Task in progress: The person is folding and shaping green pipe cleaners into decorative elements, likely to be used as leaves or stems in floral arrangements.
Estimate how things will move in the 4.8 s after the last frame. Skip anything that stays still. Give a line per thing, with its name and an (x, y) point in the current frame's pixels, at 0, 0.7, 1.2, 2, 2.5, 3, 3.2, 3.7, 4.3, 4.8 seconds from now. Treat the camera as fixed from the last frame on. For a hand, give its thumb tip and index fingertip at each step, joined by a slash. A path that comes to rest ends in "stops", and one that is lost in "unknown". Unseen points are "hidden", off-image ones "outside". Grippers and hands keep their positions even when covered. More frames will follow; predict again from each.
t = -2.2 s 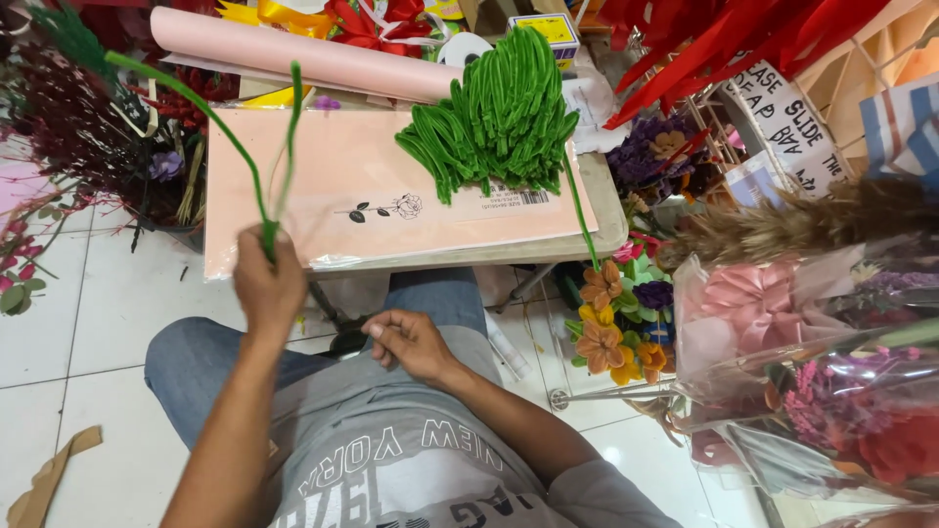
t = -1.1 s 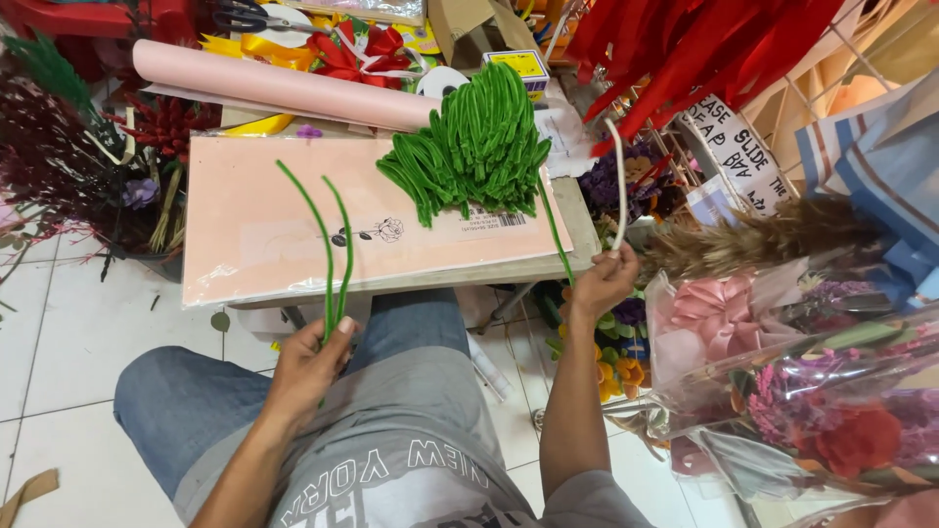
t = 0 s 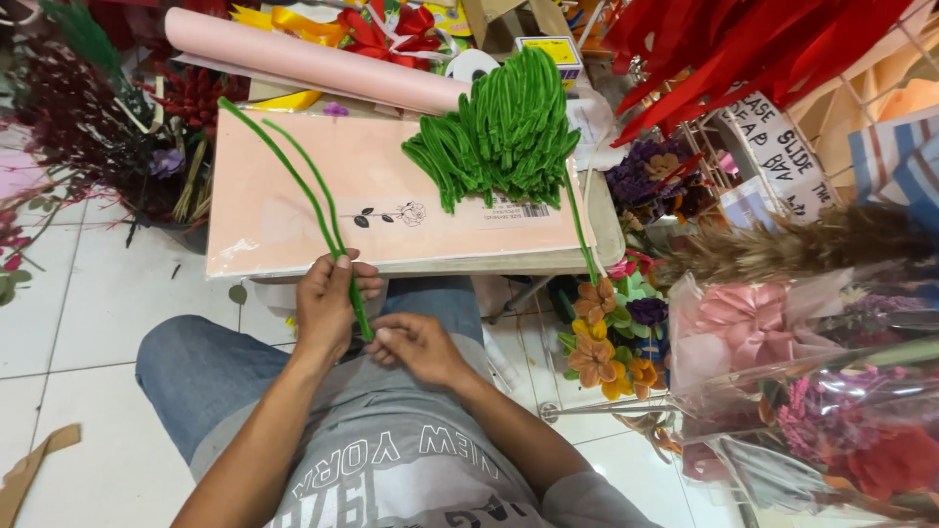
pair of green pipe cleaners: (326, 220) (377, 250) (323, 231) (367, 262) (361, 249) (374, 244) (368, 249) (419, 281) (397, 318) (392, 316)
left hand: (342, 260)/(356, 256) (379, 295)/(388, 294) (346, 270)/(358, 271) (383, 292)/(396, 301) (381, 294)/(389, 299) (387, 299)/(398, 308) (371, 305)/(380, 315) (382, 358)/(385, 381) (392, 325)/(397, 335) (386, 322)/(396, 324)
right hand: (381, 333)/(371, 326) (377, 323)/(368, 333) (380, 339)/(371, 338) (376, 329)/(365, 343) (373, 352)/(367, 345) (370, 350)/(367, 348) (395, 336)/(392, 332) (426, 257)/(413, 266) (430, 257)/(430, 265) (475, 234)/(459, 244)

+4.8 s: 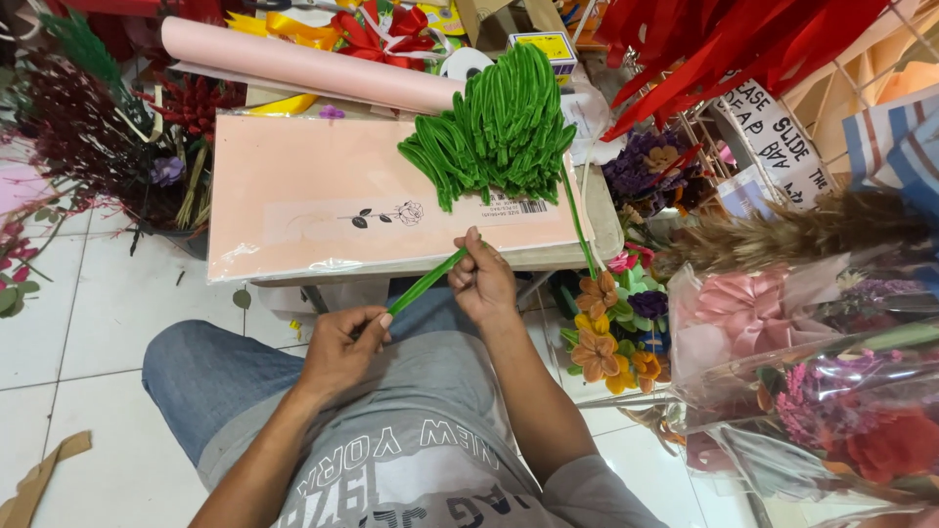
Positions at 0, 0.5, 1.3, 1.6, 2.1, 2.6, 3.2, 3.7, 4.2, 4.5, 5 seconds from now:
pair of green pipe cleaners: (390, 312) (393, 308) (396, 287) (392, 301) (392, 304) (382, 300) (370, 295) (379, 301) (376, 307) (377, 290) (375, 291)
left hand: (384, 319)/(394, 320) (392, 310)/(394, 311) (393, 293)/(400, 293) (394, 291)/(400, 291) (397, 289)/(403, 288) (384, 278)/(390, 281) (365, 269)/(371, 268) (368, 274)/(376, 273) (367, 271)/(375, 269) (355, 267)/(349, 258) (349, 268)/(356, 268)
right hand: (472, 230)/(456, 240) (459, 304)/(456, 291) (401, 274)/(386, 270) (395, 268)/(379, 266) (393, 272)/(375, 259) (390, 282)/(375, 268) (388, 298)/(379, 310) (380, 305)/(372, 316) (382, 310)/(371, 319) (390, 304)/(382, 324) (396, 304)/(382, 313)

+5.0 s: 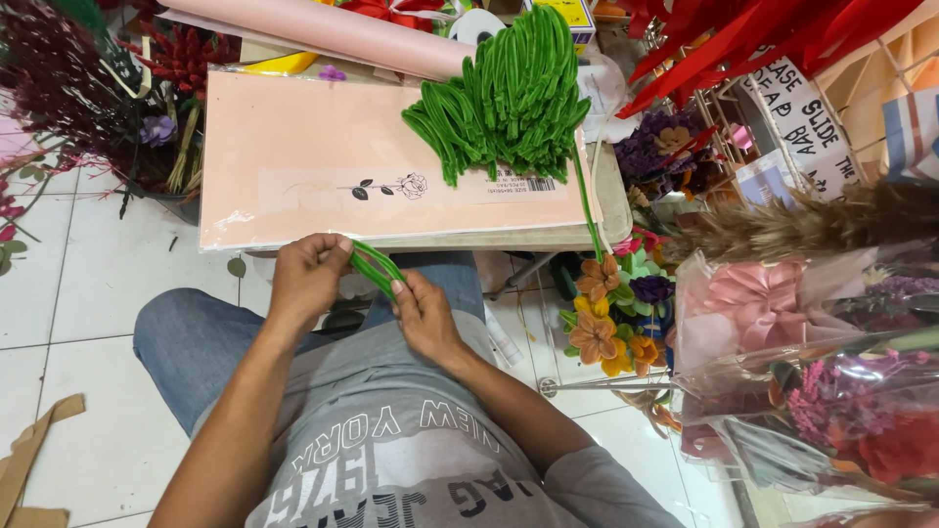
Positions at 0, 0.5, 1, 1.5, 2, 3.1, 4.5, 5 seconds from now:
pair of green pipe cleaners: (376, 267) (368, 286) (386, 298) (384, 287) (387, 259) (403, 322) (329, 277) (388, 292)
left hand: (350, 242)/(356, 242) (367, 266)/(369, 268) (383, 280)/(378, 250) (376, 256)/(362, 248) (381, 250)/(369, 244) (374, 255)/(389, 265) (319, 225)/(334, 237) (405, 283)/(401, 311)
right hand: (398, 281)/(383, 290) (392, 279)/(384, 266) (397, 268)/(390, 267) (393, 261)/(380, 254) (387, 263)/(384, 229) (381, 277)/(378, 304) (403, 283)/(392, 289) (404, 249)/(381, 256)

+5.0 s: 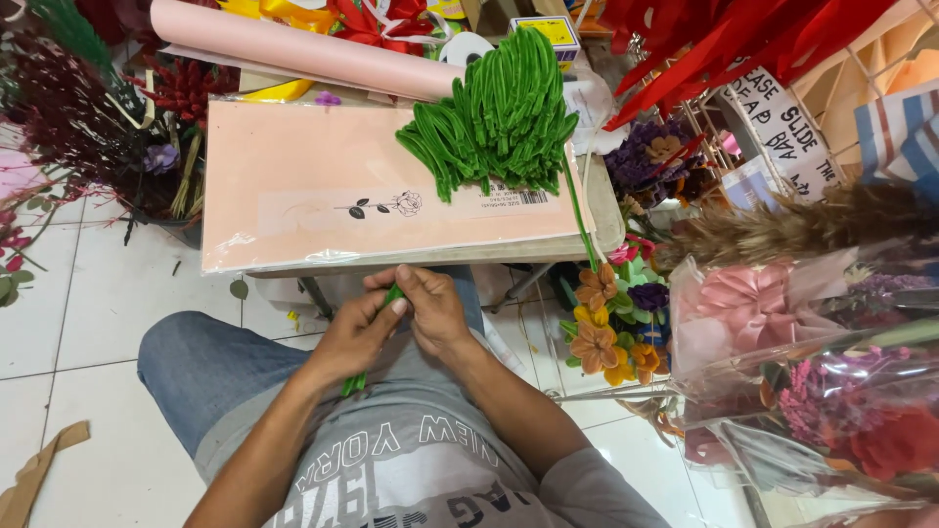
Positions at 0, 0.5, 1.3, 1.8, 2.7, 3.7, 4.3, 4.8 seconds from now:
pair of green pipe cleaners: (384, 308) (417, 293) (393, 291) (394, 299) (373, 298) (389, 296) (399, 302) (382, 308)
left hand: (400, 298)/(397, 326) (411, 308)/(415, 344) (386, 290)/(388, 283) (397, 295)/(400, 290) (335, 275)/(337, 271) (375, 296)/(382, 293) (383, 308)/(391, 303) (389, 316)/(395, 296)
right hand: (399, 266)/(377, 273) (451, 239)/(425, 245) (388, 276)/(383, 265) (396, 286)/(390, 283) (451, 277)/(446, 271) (398, 312)/(389, 306) (417, 315)/(388, 310) (454, 272)/(429, 267)

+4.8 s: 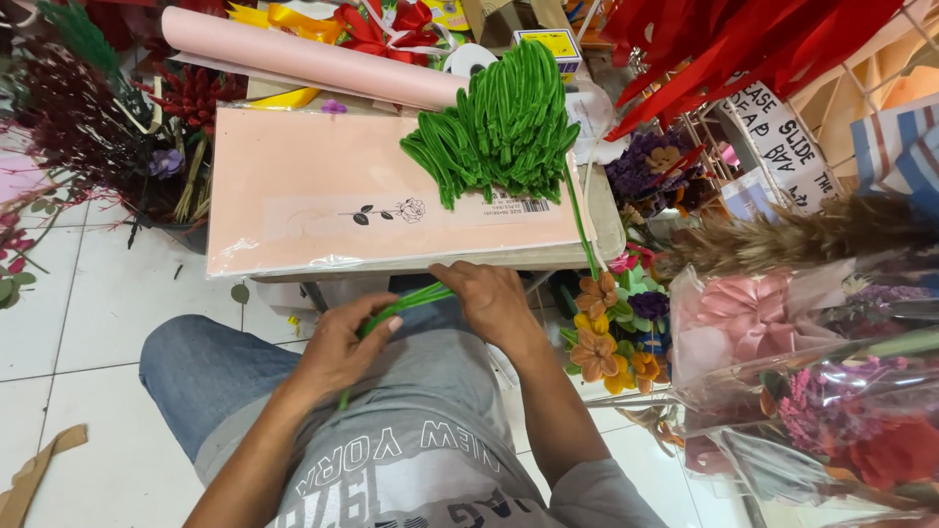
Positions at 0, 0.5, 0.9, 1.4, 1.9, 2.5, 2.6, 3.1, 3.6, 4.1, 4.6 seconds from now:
pair of green pipe cleaners: (384, 314) (389, 292) (391, 300) (376, 292) (386, 306) (393, 306) (394, 310) (398, 311) (389, 308) (393, 318) (386, 302)
left hand: (391, 322)/(398, 302) (379, 297)/(388, 298) (381, 307)/(391, 304) (364, 297)/(382, 303) (380, 307)/(393, 327) (381, 309)/(396, 328) (379, 309)/(393, 328) (379, 313)/(386, 328) (375, 311)/(385, 319) (382, 313)/(390, 315) (377, 308)/(387, 309)
right hand: (456, 278)/(431, 273) (427, 293)/(429, 258) (409, 284)/(407, 309) (434, 296)/(435, 290) (405, 297)/(413, 290) (399, 306)/(404, 288) (394, 316)/(401, 313) (386, 308)/(399, 326) (401, 304)/(402, 301) (395, 317)/(391, 316) (390, 314)/(398, 297)

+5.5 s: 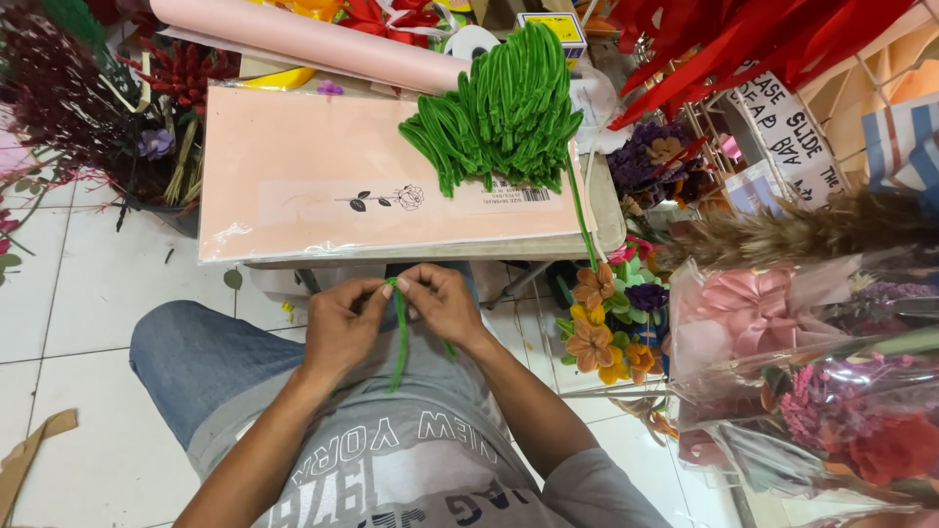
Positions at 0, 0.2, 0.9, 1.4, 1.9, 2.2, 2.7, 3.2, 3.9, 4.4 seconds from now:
pair of green pipe cleaners: (398, 305) (392, 316) (385, 309) (390, 312) (386, 314) (388, 311) (369, 286) (366, 272) (368, 309) (369, 315)
left hand: (386, 284)/(392, 282) (392, 293)/(398, 293) (380, 276)/(384, 275) (390, 280)/(390, 257) (384, 277)/(388, 261) (376, 276)/(382, 263) (363, 253)/(369, 241) (392, 279)/(380, 249) (383, 261)/(387, 287) (385, 256)/(395, 251)
right hand: (401, 281)/(398, 288) (399, 280)/(397, 285) (395, 281)/(384, 287) (397, 285)/(386, 293) (389, 288)/(381, 293) (386, 295)/(374, 300) (380, 298)/(368, 316) (379, 301)/(371, 323) (388, 277)/(373, 286) (381, 287)/(371, 298)

